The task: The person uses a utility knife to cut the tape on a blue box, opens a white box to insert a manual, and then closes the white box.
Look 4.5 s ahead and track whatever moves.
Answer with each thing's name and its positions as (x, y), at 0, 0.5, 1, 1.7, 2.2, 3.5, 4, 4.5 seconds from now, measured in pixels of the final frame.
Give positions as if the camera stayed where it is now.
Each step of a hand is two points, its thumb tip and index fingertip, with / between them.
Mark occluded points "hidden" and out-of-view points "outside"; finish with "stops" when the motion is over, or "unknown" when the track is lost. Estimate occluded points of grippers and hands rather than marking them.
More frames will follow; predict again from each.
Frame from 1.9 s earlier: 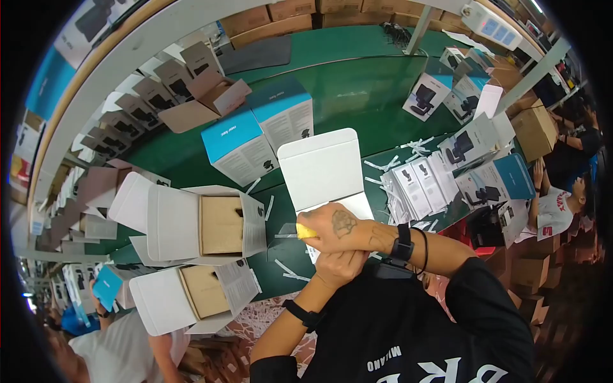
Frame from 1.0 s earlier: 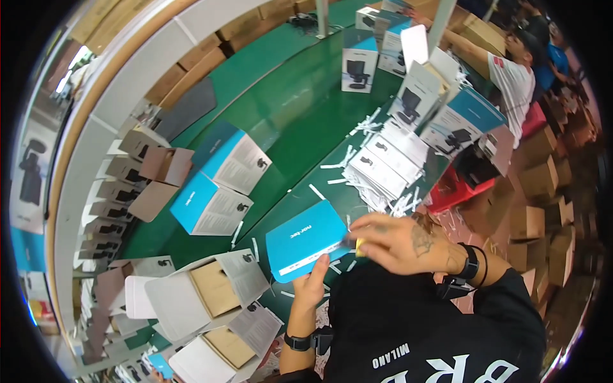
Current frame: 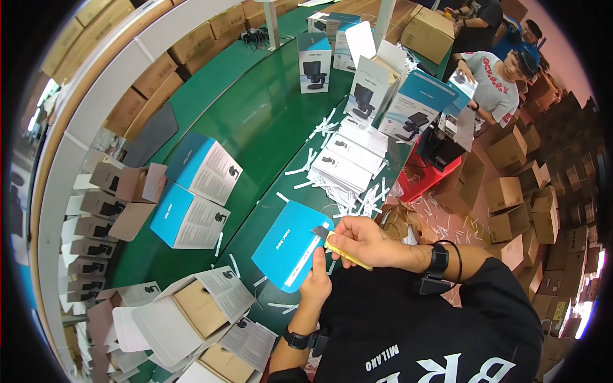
yellow utility knife: (337, 248) (332, 246) (329, 255) (307, 254) (290, 265) (315, 273) (326, 280) (327, 281)
blue and white product box: (291, 245) (276, 254) (263, 266) (242, 280) (232, 284) (226, 300) (235, 299) (241, 277)
left hand: (316, 249)/(313, 239) (305, 256)/(302, 244) (299, 262)/(294, 251) (287, 265)/(287, 253) (285, 271)/(285, 261) (291, 303)/(254, 292) (293, 310)/(268, 297) (313, 295)/(290, 265)
right hand: (332, 241)/(337, 247) (332, 247)/(339, 247) (327, 257)/(335, 255) (304, 258)/(311, 254) (280, 274)/(286, 263) (306, 275)/(301, 269) (318, 278)/(309, 275) (320, 275)/(310, 278)

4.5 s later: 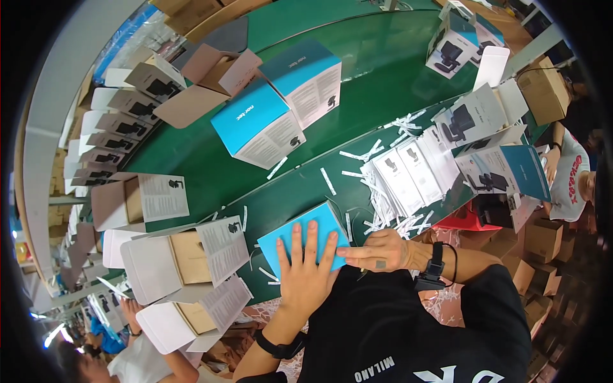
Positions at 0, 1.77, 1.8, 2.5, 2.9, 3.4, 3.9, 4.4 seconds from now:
yellow utility knife: (363, 269) (371, 239) (368, 219) hidden hidden hidden (344, 273) (406, 199)
blue and white product box: (303, 242) (306, 247) (299, 237) (192, 153) (197, 157) (212, 145) stops
blue and white product box: (211, 82) (211, 82) (211, 82) hidden hidden (239, 204) (249, 213) (250, 215)
left hand: (338, 275)/(336, 236) (298, 282)/(278, 231) (298, 280)/(272, 230) (230, 167)/(188, 162) (262, 177)/(210, 157) (295, 225)/(276, 209) (276, 259)/(263, 242) (244, 270)/(238, 263)
right hand: (357, 259)/(349, 259) (348, 242)/(346, 232) (346, 232)/(343, 221) (268, 53)/(267, 40) (207, 51)/(202, 42) (315, 288)/(300, 295) (318, 284)/(319, 277) (402, 201)/(409, 192)

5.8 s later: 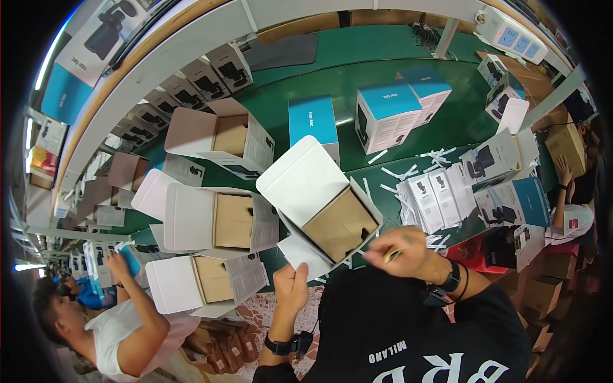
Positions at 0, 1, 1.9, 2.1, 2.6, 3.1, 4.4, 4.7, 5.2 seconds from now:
yellow utility knife: (392, 255) (382, 213) (382, 231) (378, 231) (392, 261) (327, 240) (378, 168) (381, 258) (379, 270)
blue and white product box: (326, 213) (322, 217) (327, 213) (328, 212) (323, 215) (325, 211) (315, 214) (323, 247) (326, 246)
left hand: (301, 264)/(305, 267) (292, 262)/(268, 248) unknown
right hand: (363, 261)/(371, 253) (364, 224)/(369, 205) (380, 234)/(378, 230) (376, 235)/(376, 237) (388, 271)/(403, 274) (332, 246)/(334, 235) (370, 181)/(375, 142) (380, 266)/(364, 246) (377, 277)/(382, 284)

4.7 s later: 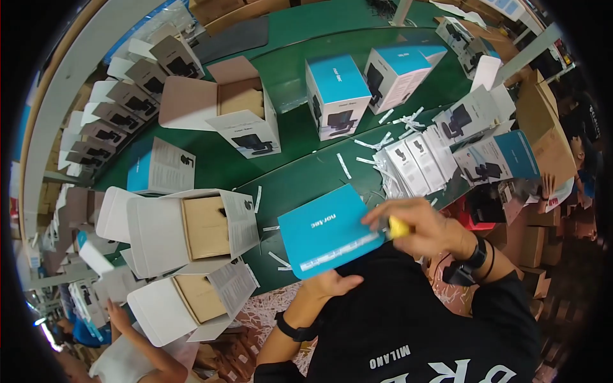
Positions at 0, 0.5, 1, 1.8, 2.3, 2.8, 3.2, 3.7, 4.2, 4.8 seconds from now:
yellow utility knife: (397, 227) (393, 241) (385, 244) (435, 211) (387, 223) (381, 236) (385, 255) (391, 246) (383, 234) (391, 210)
blue and white product box: (329, 230) (331, 228) (334, 226) (332, 222) (331, 222) (329, 220) (333, 226) (334, 225) (329, 213) (344, 213)
left hand: (360, 260)/(345, 237) (356, 250)/(360, 241) (359, 243)/(362, 231) (357, 245)/(356, 230) (364, 274)/(359, 253) (336, 255)/(298, 219) (322, 262)/(294, 222) (342, 268)/(322, 235) (362, 240)/(358, 197) (337, 255)/(327, 193)
right hand: (396, 235)/(375, 218) (393, 249)/(398, 255) (377, 244)/(371, 253) (421, 236)/(432, 213) (366, 239)/(362, 210) (365, 242)/(364, 221) (370, 255)/(365, 240) (380, 235)/(367, 233) (376, 230)/(364, 222) (380, 230)/(372, 219)

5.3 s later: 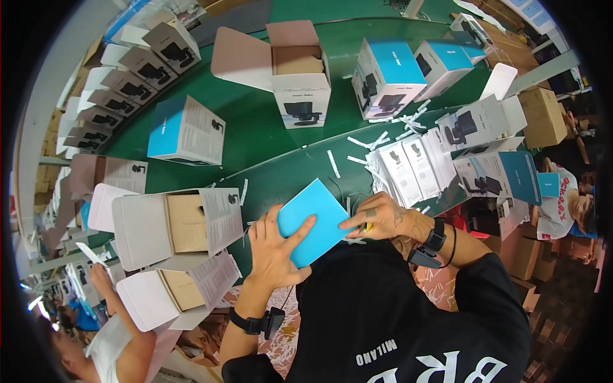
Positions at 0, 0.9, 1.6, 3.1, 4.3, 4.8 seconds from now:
yellow utility knife: (367, 227) (371, 77) hidden (284, 234) (297, 302) (323, 216)
blue and white product box: (312, 222) (261, 89) (267, 84) stops
blue and white product box: (292, 75) (292, 75) (285, 200) (246, 224) (251, 224) (251, 201)
left hand: (303, 263)/(316, 219) (259, 111)/(224, 91) (323, 231)/(257, 200) (246, 255)/(249, 249) (244, 262)/(244, 253) (309, 253)/(278, 212)
right hand: (351, 239)/(344, 223) (355, 86)/(351, 72) (318, 246)/(322, 241) (278, 233)/(255, 189) (297, 279)/(280, 279) (306, 227)/(314, 198)

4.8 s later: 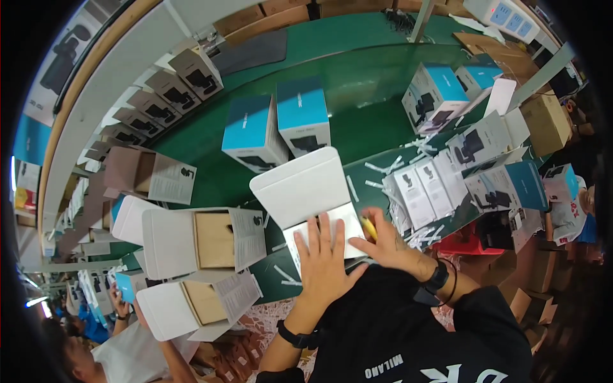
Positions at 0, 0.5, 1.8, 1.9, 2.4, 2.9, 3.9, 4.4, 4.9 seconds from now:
yellow utility knife: (369, 228) (371, 216) (369, 234) (383, 236) (309, 245) (301, 243) (393, 184) (355, 235) (366, 267)
blue and white product box: (313, 213) (308, 217) (311, 213) (312, 212) (309, 210) (309, 205) (315, 213) (305, 243) (316, 246)
left hand: (358, 261)/(333, 224) (353, 263)/(338, 227) (352, 260)/(339, 246) (351, 261)/(338, 247) (349, 264)/(339, 257) (348, 264)/(340, 256) (345, 264)/(337, 257) (338, 269)/(329, 261) (332, 271)/(336, 259)
right hand: (355, 238)/(361, 213) (370, 219)/(371, 218) (368, 249)/(371, 226) (379, 258)/(376, 237) (315, 248)/(311, 231) (301, 249)/(304, 236) (373, 197)/(378, 180) (340, 238)/(325, 214) (369, 272)/(375, 273)

